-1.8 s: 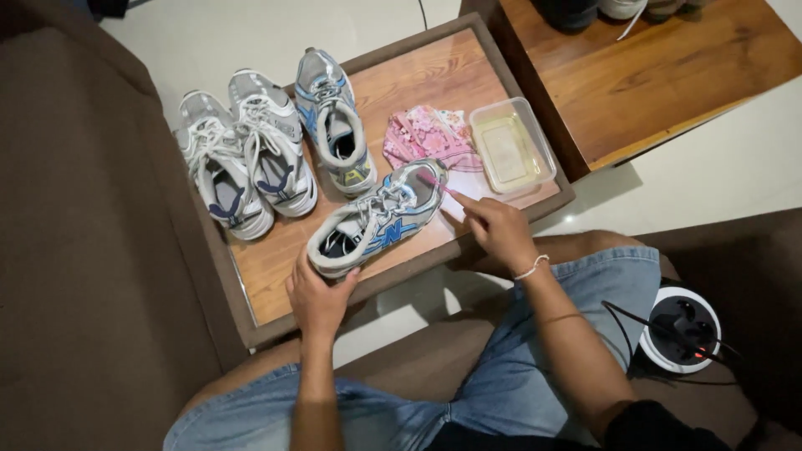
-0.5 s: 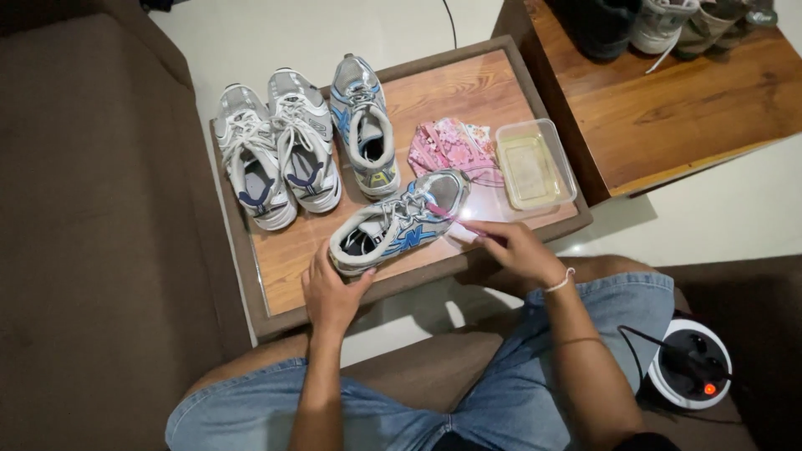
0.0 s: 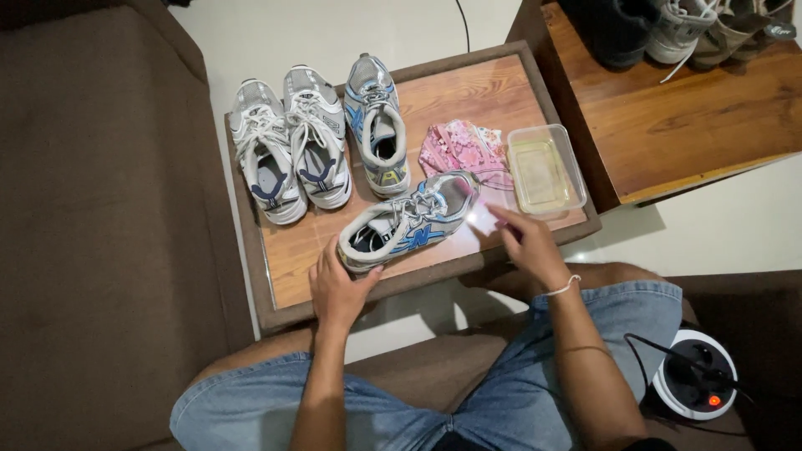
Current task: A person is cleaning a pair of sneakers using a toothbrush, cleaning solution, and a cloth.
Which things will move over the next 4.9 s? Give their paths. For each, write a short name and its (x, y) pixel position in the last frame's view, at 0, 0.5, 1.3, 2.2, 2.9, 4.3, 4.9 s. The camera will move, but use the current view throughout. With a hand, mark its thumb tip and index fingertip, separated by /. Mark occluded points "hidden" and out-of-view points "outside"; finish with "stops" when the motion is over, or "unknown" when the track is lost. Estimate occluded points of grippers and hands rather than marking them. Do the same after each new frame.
pink toothbrush: (484, 204) (476, 221) (469, 226) (477, 231) (484, 214) (472, 228) (467, 227)
right hand: (496, 235)/(483, 213) (494, 243)/(479, 222) (492, 242)/(478, 225) (499, 248)/(482, 229) (502, 242)/(487, 219) (496, 240)/(482, 222) (492, 244)/(478, 226)

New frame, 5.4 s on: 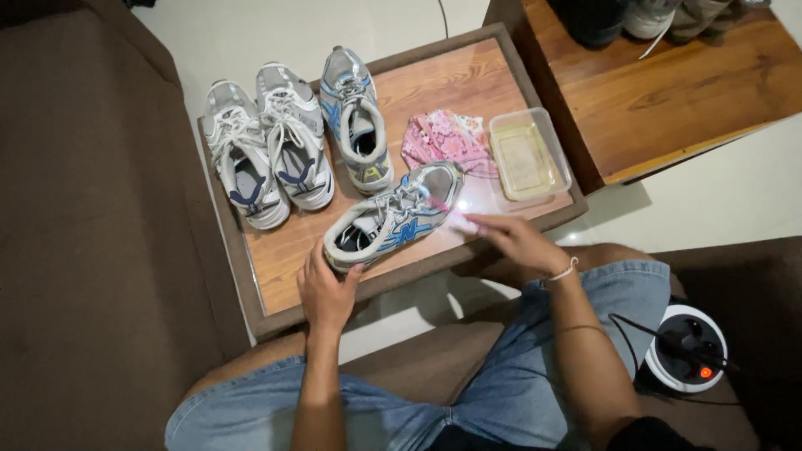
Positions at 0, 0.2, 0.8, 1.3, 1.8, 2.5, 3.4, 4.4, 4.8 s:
pink toothbrush: (461, 215) (477, 186) (474, 194) (473, 201) (426, 225) (391, 267) (446, 208) (465, 194) (465, 218)
left hand: (363, 263)/(324, 237) (363, 264)/(323, 238) (361, 264)/(321, 239) (363, 263)/(322, 238) (366, 262)/(326, 241) (339, 258)/(315, 243) (333, 258)/(312, 242) (338, 263)/(314, 242) (339, 262)/(313, 241)
right hand: (486, 227)/(471, 210) (495, 219)/(479, 196) (494, 222)/(480, 203) (477, 224)/(465, 206) (436, 251)/(426, 228) (422, 282)/(397, 271) (463, 242)/(451, 222) (483, 231)/(470, 214) (491, 232)/(474, 214)

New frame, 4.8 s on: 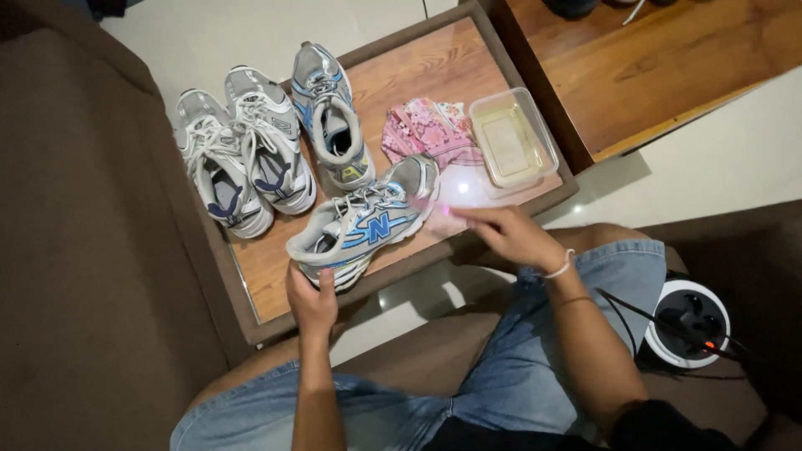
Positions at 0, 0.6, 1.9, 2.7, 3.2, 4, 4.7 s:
pink toothbrush: (449, 210) (428, 221) (446, 188) (431, 197) (432, 197) (485, 178) (515, 146)
left hand: (325, 266)/(299, 246) (332, 269)/(303, 251) (364, 285)/(316, 252) (363, 279)/(315, 251) stops
right hand: (477, 223)/(458, 206) (460, 235)/(440, 220) (469, 220)/(450, 198) (453, 225)/(434, 201) (450, 227)/(431, 204) (488, 200)/(475, 180) (518, 184)/(511, 154)

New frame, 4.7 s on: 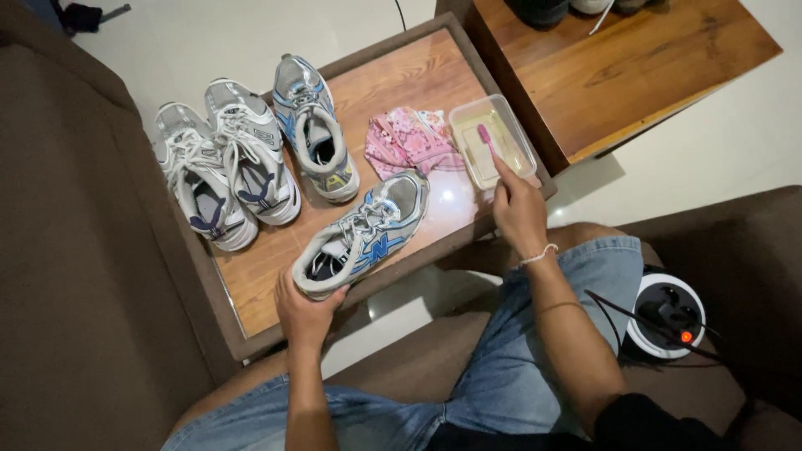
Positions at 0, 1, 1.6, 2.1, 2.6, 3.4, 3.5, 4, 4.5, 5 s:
pink toothbrush: (494, 153) (420, 204) (410, 211) (490, 159) (509, 163) (422, 203) (409, 231) (424, 206) (420, 213) (427, 208)
left hand: (350, 288)/(300, 264) (361, 369)/(361, 364) unknown
right hand: (498, 190)/(491, 161) (450, 229)/(418, 205) (437, 233)/(413, 211) (499, 196)/(492, 169) (517, 189)/(509, 160) (443, 236)/(424, 214) (435, 248)/(410, 227) (443, 236)/(425, 216) (445, 238)/(423, 214) (445, 237)/(427, 209)

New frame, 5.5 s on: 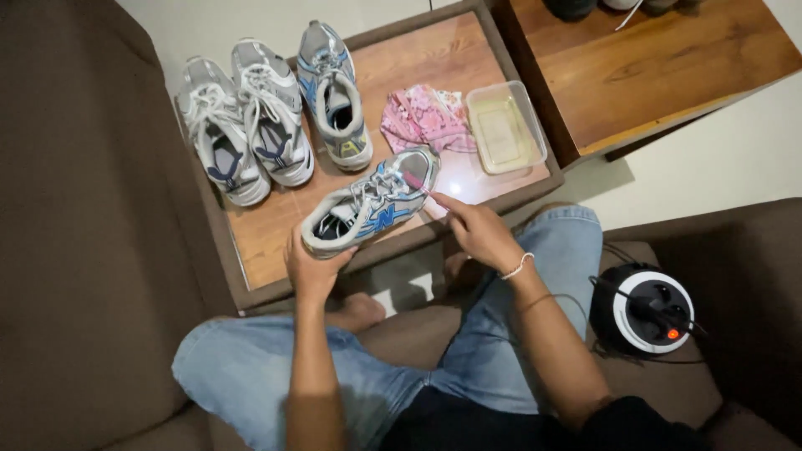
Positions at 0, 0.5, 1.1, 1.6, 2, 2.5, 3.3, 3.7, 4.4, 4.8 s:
gray and blue sneaker: (372, 203) (371, 205) (368, 206) (366, 208) (367, 205) (367, 205) (357, 190) (363, 193) (365, 197) (369, 197)
pink toothbrush: (430, 193) (437, 184) (442, 189) (428, 182) (436, 184) (509, 130) (429, 173) (432, 173) (441, 166) (429, 166)
left hand: (356, 253)/(309, 223) (357, 253)/(308, 224) (355, 254)/(304, 227) (354, 252)/(306, 225) (359, 253)/(314, 224) (363, 249)/(316, 220) (342, 225)/(304, 219) (352, 237)/(301, 222) (354, 243)/(304, 222) (360, 240)/(306, 220)
right hand: (454, 222)/(436, 194) (456, 216)/(441, 191) (459, 223)/(444, 194) (453, 207)/(431, 185) (459, 209)/(443, 192) (509, 162)/(506, 129) (458, 193)/(436, 175) (463, 193)/(444, 173) (460, 192)/(443, 176) (453, 194)/(434, 172)

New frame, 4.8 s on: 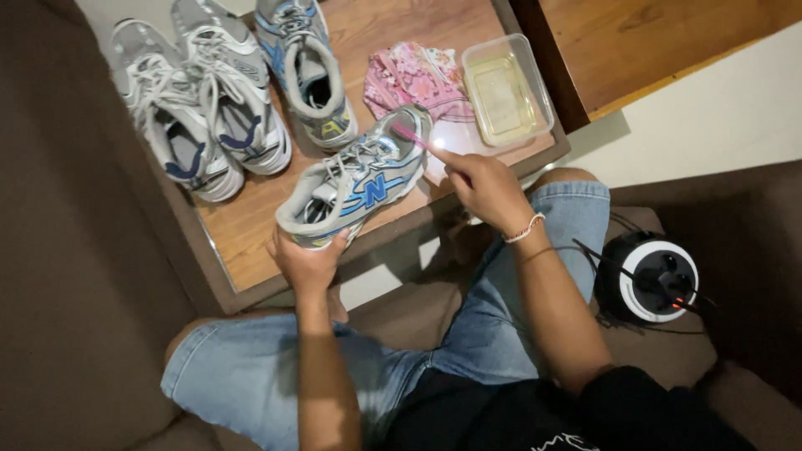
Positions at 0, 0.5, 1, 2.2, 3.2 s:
pink toothbrush: (424, 144) (421, 150) (512, 111) (443, 150) (519, 105)
left hand: (350, 229)/(287, 210) (352, 233)/(291, 212) (354, 237)/(298, 212) (358, 242)/(302, 213) (355, 236)/(311, 209)
right hand: (451, 175)/(430, 151) (447, 182)/(426, 153) (518, 141)/(513, 110) (464, 181)/(450, 166) (524, 142)/(518, 107)

